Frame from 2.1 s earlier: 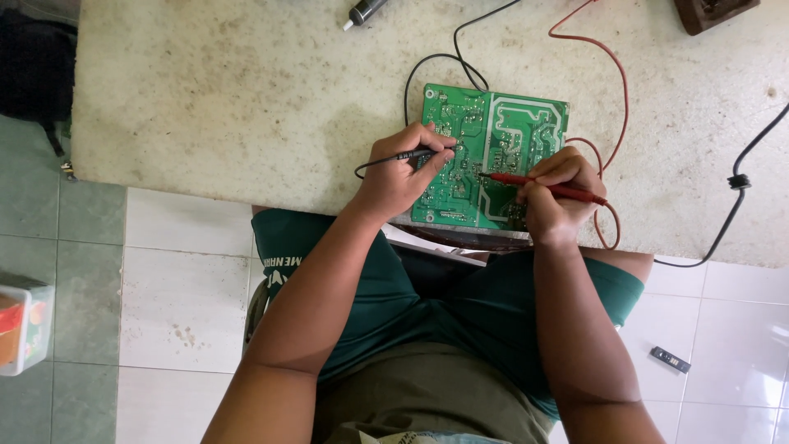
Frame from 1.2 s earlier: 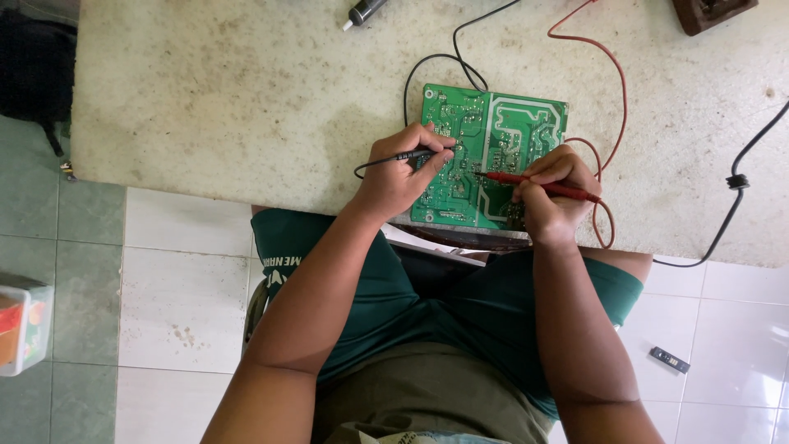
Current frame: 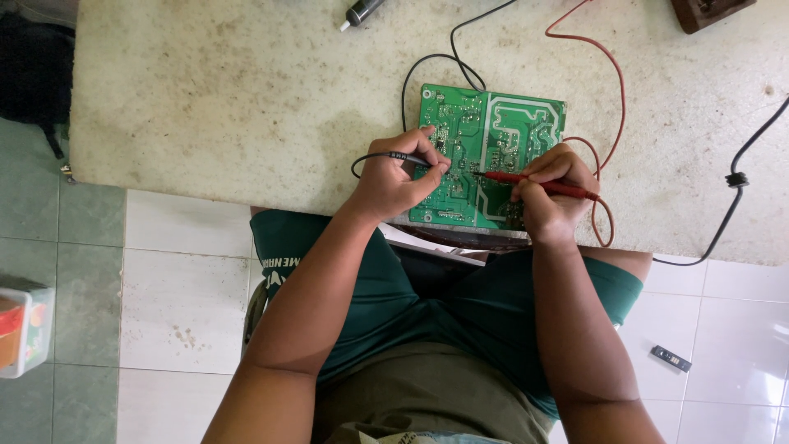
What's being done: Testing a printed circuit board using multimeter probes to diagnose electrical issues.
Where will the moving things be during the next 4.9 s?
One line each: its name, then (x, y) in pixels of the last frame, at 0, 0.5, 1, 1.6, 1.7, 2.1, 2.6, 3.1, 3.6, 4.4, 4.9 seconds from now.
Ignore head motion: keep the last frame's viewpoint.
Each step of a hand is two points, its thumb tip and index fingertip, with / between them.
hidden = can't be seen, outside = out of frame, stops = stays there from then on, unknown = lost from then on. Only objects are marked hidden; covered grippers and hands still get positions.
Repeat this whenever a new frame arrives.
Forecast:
red multimeter probe: (538, 184) (537, 183) (530, 187) (530, 187) (530, 188) (529, 186) (528, 186) (529, 187) (530, 186) (517, 194) (517, 194)
right hand: (531, 181)/(539, 183) (532, 182)/(539, 183) (519, 183)/(531, 187) (519, 184)/(530, 187) (520, 183)/(530, 187) (519, 184)/(530, 186) (520, 182)/(530, 186) (519, 183)/(530, 185) (521, 184)/(532, 186) (508, 189)/(517, 193) (507, 187)/(516, 191)

